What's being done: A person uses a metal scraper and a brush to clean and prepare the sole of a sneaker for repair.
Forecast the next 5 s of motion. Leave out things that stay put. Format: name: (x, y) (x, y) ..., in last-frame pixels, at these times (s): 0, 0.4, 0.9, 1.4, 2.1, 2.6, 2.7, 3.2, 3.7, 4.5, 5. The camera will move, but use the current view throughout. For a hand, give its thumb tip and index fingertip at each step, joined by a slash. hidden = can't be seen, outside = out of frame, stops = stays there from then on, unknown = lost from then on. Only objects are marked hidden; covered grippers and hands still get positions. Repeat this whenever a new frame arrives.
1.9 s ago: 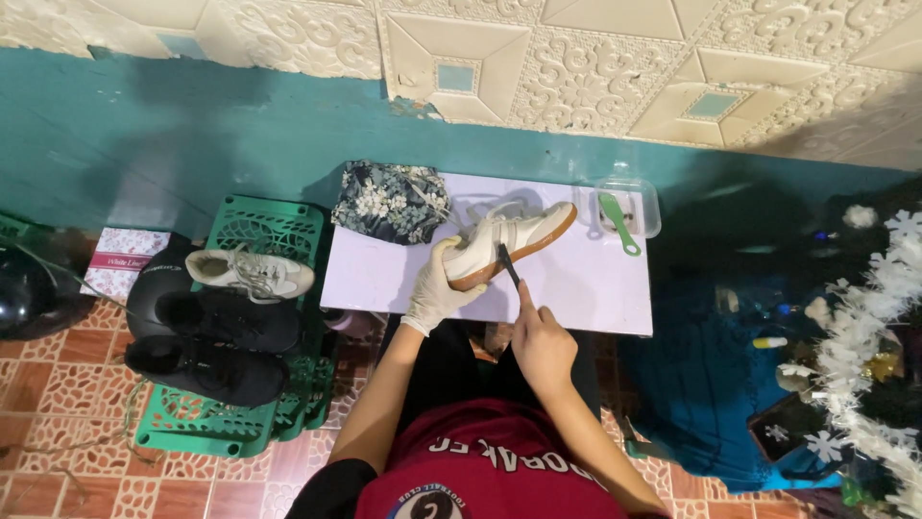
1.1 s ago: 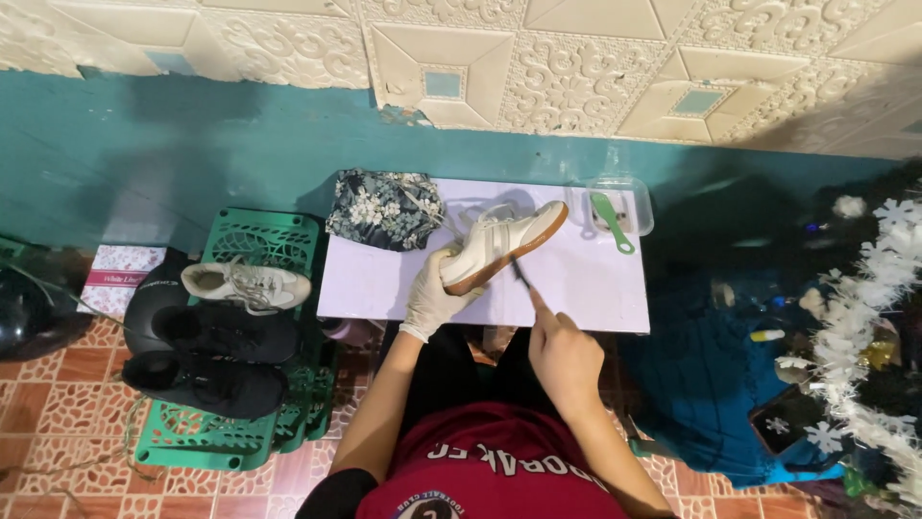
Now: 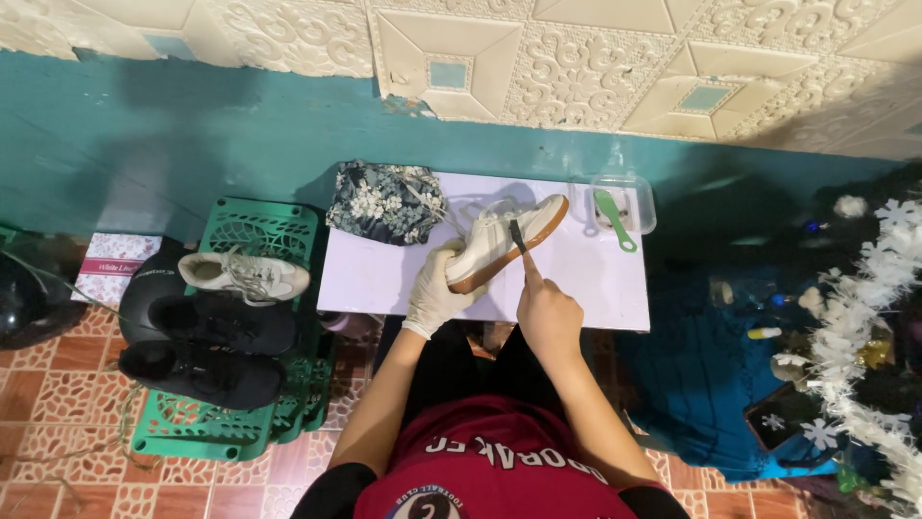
black brush with red handle: (523, 249) (526, 254) (586, 210) (505, 276) (477, 301) (513, 260) (493, 279) (543, 254) (533, 264) (535, 271) (507, 289)
left hand: (486, 289)/(455, 251) (486, 289)/(457, 250) (489, 294)/(463, 254) (484, 292)/(453, 245) (484, 287)/(441, 226) (485, 291)/(452, 244) stops
right hand: (532, 286)/(528, 257) (542, 290)/(532, 261) (589, 240)/(587, 217) (518, 316)/(512, 284) (499, 330)/(484, 307) (525, 282)/(532, 290) (510, 295)/(516, 303) (556, 277)/(552, 291) (545, 287)/(545, 303) (548, 292)/(545, 308) (523, 303)/(527, 320)

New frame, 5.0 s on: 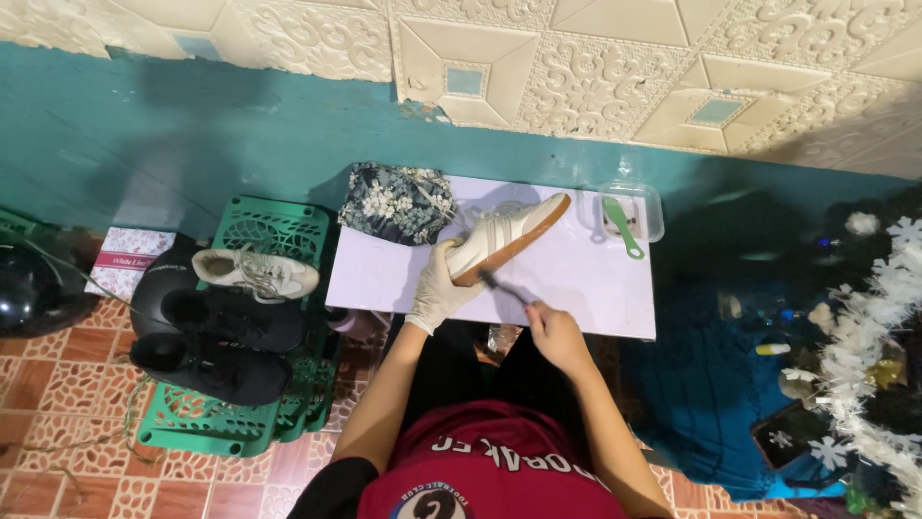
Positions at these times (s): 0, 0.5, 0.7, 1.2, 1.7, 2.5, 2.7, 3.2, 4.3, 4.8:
black brush with red handle: (511, 293) (516, 292) (507, 299) (508, 288) (503, 282) (567, 248) (592, 242) (654, 234) (646, 228) (643, 221)
left hand: (487, 285)/(458, 242) (488, 284)/(459, 242) (485, 286)/(458, 244) (490, 285)/(460, 243) (490, 285)/(459, 242) (484, 283)/(454, 243) (472, 268)/(449, 237) (466, 270)/(444, 230) (459, 264)/(445, 231) (457, 263)/(446, 231)
right hand: (527, 308)/(530, 324) (533, 307)/(532, 319) (525, 316)/(525, 327) (522, 309)/(520, 317) (516, 303)/(514, 309) (577, 272)/(573, 272) (591, 274)/(600, 242) (659, 266)/(661, 241) (655, 252)/(651, 232) (651, 257)/(651, 232)

